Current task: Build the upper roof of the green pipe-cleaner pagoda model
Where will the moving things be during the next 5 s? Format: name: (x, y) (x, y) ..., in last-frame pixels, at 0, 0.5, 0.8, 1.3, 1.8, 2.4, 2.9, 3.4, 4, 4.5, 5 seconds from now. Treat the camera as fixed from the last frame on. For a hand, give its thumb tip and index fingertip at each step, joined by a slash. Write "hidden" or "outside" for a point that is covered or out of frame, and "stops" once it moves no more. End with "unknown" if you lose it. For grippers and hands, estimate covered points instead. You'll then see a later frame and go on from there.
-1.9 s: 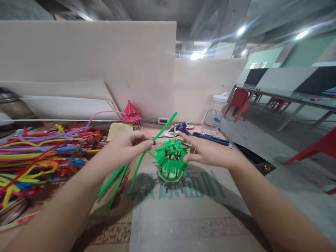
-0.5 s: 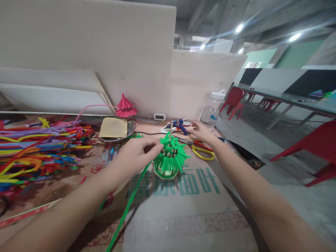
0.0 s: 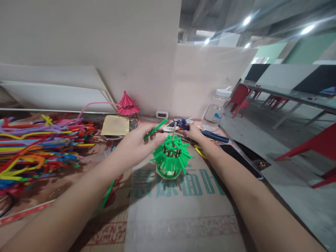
green pipe-cleaner pagoda: (171, 157) (172, 157) (163, 153) (154, 152) stops
long green pipe cleaner: (145, 137) (157, 138) (152, 135) (115, 144) (125, 148) (122, 155) stops
blue hot glue gun: (182, 125) (221, 101) hidden (176, 115) (173, 117) (171, 122) (170, 122) (168, 121) (169, 122) (180, 131) (174, 134)
left hand: (165, 136)/(164, 129) (174, 156)/(173, 129) (167, 149)/(166, 128) (142, 120)/(142, 117) (156, 117)/(159, 118) (159, 118)/(159, 121) (158, 119)/(157, 123) stops
right hand: (182, 128)/(183, 127) (203, 107)/(204, 101) (194, 113)/(191, 104) (184, 132)/(182, 134) (185, 135)/(188, 140) (178, 138)/(180, 132) (178, 139)/(181, 135) (177, 137)/(179, 131) (176, 138)/(178, 133) (184, 150)/(188, 146) (179, 152)/(180, 141)

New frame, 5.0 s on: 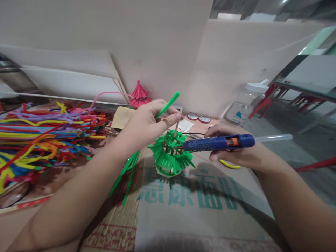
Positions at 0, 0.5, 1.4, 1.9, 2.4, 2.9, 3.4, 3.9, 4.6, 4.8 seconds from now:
green pipe-cleaner pagoda: (171, 154) (171, 153) (171, 154) (172, 161) stops
long green pipe cleaner: (134, 155) (134, 155) (134, 155) (134, 134) (139, 167) (152, 205) (146, 198) (147, 184) (144, 185) (164, 192)
blue hot glue gun: (219, 143) (219, 143) (220, 143) (233, 106) (196, 118) (196, 120) (195, 113) (183, 115) (190, 117) (194, 121)
left hand: (181, 116)/(179, 121) (181, 116)/(179, 121) (181, 116)/(178, 120) (147, 74)/(152, 90) unknown
right hand: (205, 160)/(204, 144) (203, 160)/(204, 145) (208, 161)/(209, 148) (222, 112)/(212, 120) (192, 120)/(193, 119) (195, 125)/(196, 122) (191, 124)/(193, 120) (180, 122)/(181, 119) (190, 121)/(192, 118) (200, 115)/(201, 114)

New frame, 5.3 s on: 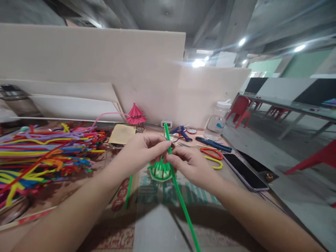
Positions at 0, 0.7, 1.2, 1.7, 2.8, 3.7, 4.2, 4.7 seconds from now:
long green pipe cleaner: (176, 185) (183, 189) (181, 189) (181, 190) (177, 194) (175, 198) stops
left hand: (171, 144)/(167, 157) (155, 129)/(161, 119) (160, 133)/(169, 128) (160, 134)/(168, 129) (161, 135)/(166, 124) (163, 159)/(168, 133) (162, 136)/(170, 125) (164, 139)/(171, 128)
right hand: (166, 157)/(173, 169) (170, 152)/(179, 164) (170, 155)/(180, 166) (169, 154)/(177, 165) (166, 154)/(170, 167) (166, 159)/(168, 173) stops

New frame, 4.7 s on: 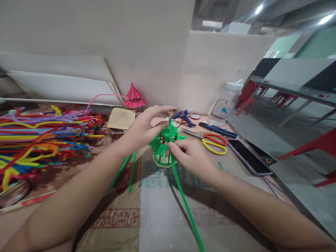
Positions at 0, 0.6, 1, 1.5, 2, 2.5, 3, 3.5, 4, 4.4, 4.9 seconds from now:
long green pipe cleaner: (180, 185) (180, 185) (179, 181) (178, 180) (178, 181) (178, 181) (179, 182) (179, 182) (180, 185) (185, 187) (195, 181)
left hand: (167, 122)/(176, 109) (168, 122)/(175, 109) (169, 118)/(172, 106) (171, 119)/(176, 108) (169, 119)/(175, 109) (170, 119)/(175, 109) (170, 120)/(174, 109) (170, 120)/(175, 109) (167, 141)/(172, 110) (172, 145)/(174, 114) (175, 144)/(177, 115)
right hand: (168, 145)/(170, 159) (167, 144)/(175, 159) (177, 126)/(179, 134) (169, 124)/(171, 130) (170, 123)/(169, 128) (170, 122)/(168, 127) (170, 123)/(168, 128) (169, 123)/(167, 128) (177, 132)/(182, 143) (175, 144)/(179, 152) (175, 143)/(184, 152)

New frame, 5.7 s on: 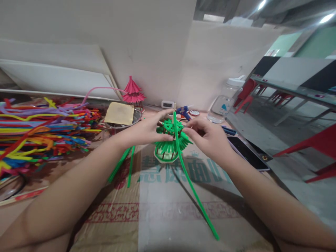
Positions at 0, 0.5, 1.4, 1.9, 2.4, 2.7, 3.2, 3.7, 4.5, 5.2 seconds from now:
green pipe-cleaner pagoda: (169, 141) (168, 141) (169, 140) (169, 141) (169, 141) (170, 141) (170, 137) (168, 131) (164, 128) (164, 129)
long green pipe cleaner: (188, 177) (189, 178) (189, 179) (189, 181) (189, 181) (187, 180) (186, 177) (169, 161) (165, 163) (166, 170)
scissors with yellow and orange handles: (217, 136) (217, 136) (217, 136) (217, 136) (217, 136) (217, 136) (217, 136) (207, 138) (220, 131) (218, 147)
left hand: (175, 140)/(178, 110) (174, 140)/(178, 111) (174, 140)/(178, 112) (175, 140)/(180, 117) (175, 140)/(183, 118) (174, 139)/(179, 113) (173, 135)/(176, 114) (166, 121)/(166, 108) (164, 121)/(165, 111) (167, 125)/(167, 110)
right hand: (183, 130)/(184, 134) (183, 135)/(175, 135) (181, 123)/(174, 117) (182, 123)/(174, 118) (184, 122)/(176, 120) (191, 113)/(194, 117) (192, 127)/(188, 127) (204, 140)/(202, 137) (210, 132)/(212, 128) (207, 157)/(204, 150)

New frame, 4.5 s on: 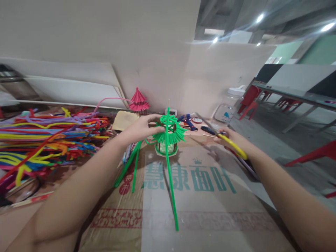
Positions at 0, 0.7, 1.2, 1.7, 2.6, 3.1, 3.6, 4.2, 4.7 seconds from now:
green pipe-cleaner pagoda: (168, 135) (168, 137) (171, 139) (171, 140) (169, 142) (170, 142) (171, 141) (173, 148) (169, 143)
long green pipe cleaner: (169, 170) (170, 177) (170, 185) (161, 209) (161, 209) (165, 169) (212, 156) (212, 140) (190, 166)
scissors with yellow and orange handles: (223, 139) (219, 155) (214, 157) (213, 156) (208, 151) (230, 154) stops
left hand: (168, 129)/(169, 120) (171, 133)/(171, 119) (174, 136)/(175, 122) (173, 136)/(175, 123) (161, 120)/(161, 112) (172, 132)/(165, 114) (177, 139)/(165, 112) (173, 143)/(173, 117) (164, 135)/(166, 116)
right hand: (213, 139)/(215, 135) (209, 164)/(207, 157) (205, 164)/(202, 158) (205, 163)/(202, 160) (194, 154)/(191, 154) (174, 177)/(168, 175) (192, 159)/(186, 165) (201, 131)/(194, 134) (195, 135)/(194, 139)

